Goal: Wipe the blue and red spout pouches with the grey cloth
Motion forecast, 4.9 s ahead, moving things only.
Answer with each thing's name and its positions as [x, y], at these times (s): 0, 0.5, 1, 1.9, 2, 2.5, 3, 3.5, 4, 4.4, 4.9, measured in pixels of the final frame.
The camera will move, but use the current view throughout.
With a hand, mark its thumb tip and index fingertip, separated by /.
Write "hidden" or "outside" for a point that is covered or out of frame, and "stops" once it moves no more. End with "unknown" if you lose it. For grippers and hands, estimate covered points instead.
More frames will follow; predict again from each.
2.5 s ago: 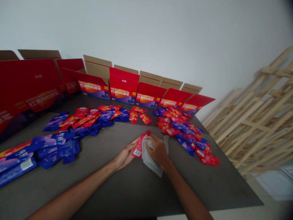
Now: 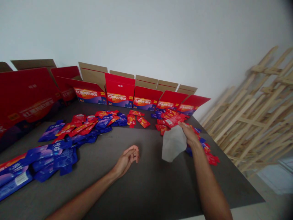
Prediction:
grey cloth: hidden [173, 129] [171, 138] [158, 161] [158, 160] [158, 160] [158, 160] [155, 156] [150, 164] [153, 161] [154, 161]
red spout pouch: [143, 122] [143, 122] [143, 122] [143, 122] [143, 122] [146, 125] [143, 120] [141, 136] [140, 146] [142, 152] [141, 153]
left hand: [137, 149]/[139, 151] [136, 146]/[141, 143] [139, 149]/[143, 145] [143, 137]/[147, 130] [146, 132]/[149, 125] [147, 128]/[147, 124] [145, 125]/[143, 120] [135, 137]/[140, 131] [135, 149]/[140, 141] [138, 151]/[143, 143] [139, 150]/[145, 143]

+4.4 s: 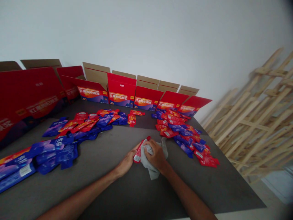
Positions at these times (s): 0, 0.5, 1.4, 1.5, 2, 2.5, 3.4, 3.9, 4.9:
right hand: [146, 149]/[143, 147] [149, 146]/[146, 143] [147, 148]/[144, 146] [143, 155]/[140, 152] [150, 145]/[147, 142] [146, 150]/[144, 148] [151, 147]/[149, 146] [142, 155]/[139, 152] [141, 155]/[137, 152]

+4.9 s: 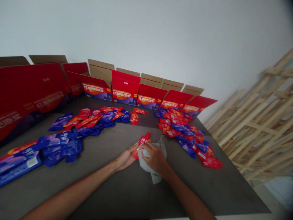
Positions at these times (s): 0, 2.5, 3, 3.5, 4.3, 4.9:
grey cloth: [152, 161] [175, 132] hidden hidden [160, 162] [160, 163]
left hand: [140, 145]/[146, 140] [139, 144]/[147, 143] [136, 141]/[146, 142] [139, 145]/[146, 146] [99, 126]/[95, 124] [101, 125]/[96, 119]
right hand: [143, 153]/[140, 150] [179, 113]/[177, 118] unknown

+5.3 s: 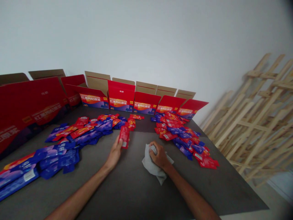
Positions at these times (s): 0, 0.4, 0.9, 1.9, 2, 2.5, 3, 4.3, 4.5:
grey cloth: [155, 165] [147, 172] [152, 167] [152, 174] [153, 173] [154, 172] [156, 168] stops
red spout pouch: [125, 136] [140, 147] [142, 154] stops
left hand: [122, 138]/[124, 133] [134, 150]/[143, 149] [138, 152]/[145, 149] [134, 147]/[142, 145] [135, 147]/[143, 145] stops
right hand: [151, 150]/[149, 148] [139, 161]/[137, 158] [148, 152]/[146, 150] [142, 163]/[139, 161] [145, 159]/[142, 156] [145, 160]/[142, 157] [150, 152]/[148, 149] [148, 156]/[146, 153] [150, 152]/[148, 149]

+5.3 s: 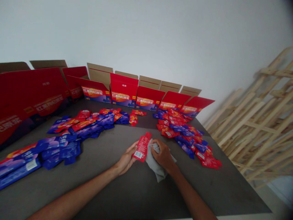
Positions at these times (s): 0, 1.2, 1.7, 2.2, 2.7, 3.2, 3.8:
grey cloth: [156, 163] [154, 167] [153, 173] [155, 169] [155, 170] [154, 173] [156, 170]
red spout pouch: [143, 147] [141, 161] [140, 152] [139, 155] [139, 153] stops
left hand: [139, 146]/[142, 141] [142, 156]/[146, 147] [136, 148]/[141, 143] [138, 149]/[142, 145] [137, 148]/[141, 144] [135, 145]/[140, 141] [137, 147]/[141, 142]
right hand: [152, 147]/[151, 145] [148, 151]/[146, 149] [142, 163]/[138, 160] [146, 155]/[143, 152] [145, 155]/[143, 152] [143, 164]/[140, 161] [146, 159]/[143, 156]

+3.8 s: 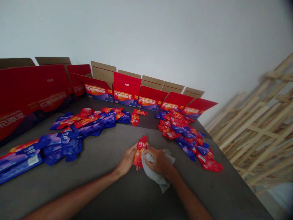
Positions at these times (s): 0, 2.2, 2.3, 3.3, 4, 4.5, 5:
grey cloth: [156, 171] [204, 141] [204, 140] hidden [150, 144] [169, 172] [170, 171]
red spout pouch: [135, 119] [135, 119] [135, 119] hidden [137, 119] [143, 146] [139, 157]
left hand: [138, 147]/[142, 142] [143, 154]/[148, 169] [143, 154]/[148, 170] [143, 156]/[140, 170] [130, 139]/[132, 143] [132, 139]/[144, 152] [139, 147]/[148, 161]
right hand: [146, 159]/[143, 156] [196, 124]/[196, 126] [196, 122]/[195, 124] unknown

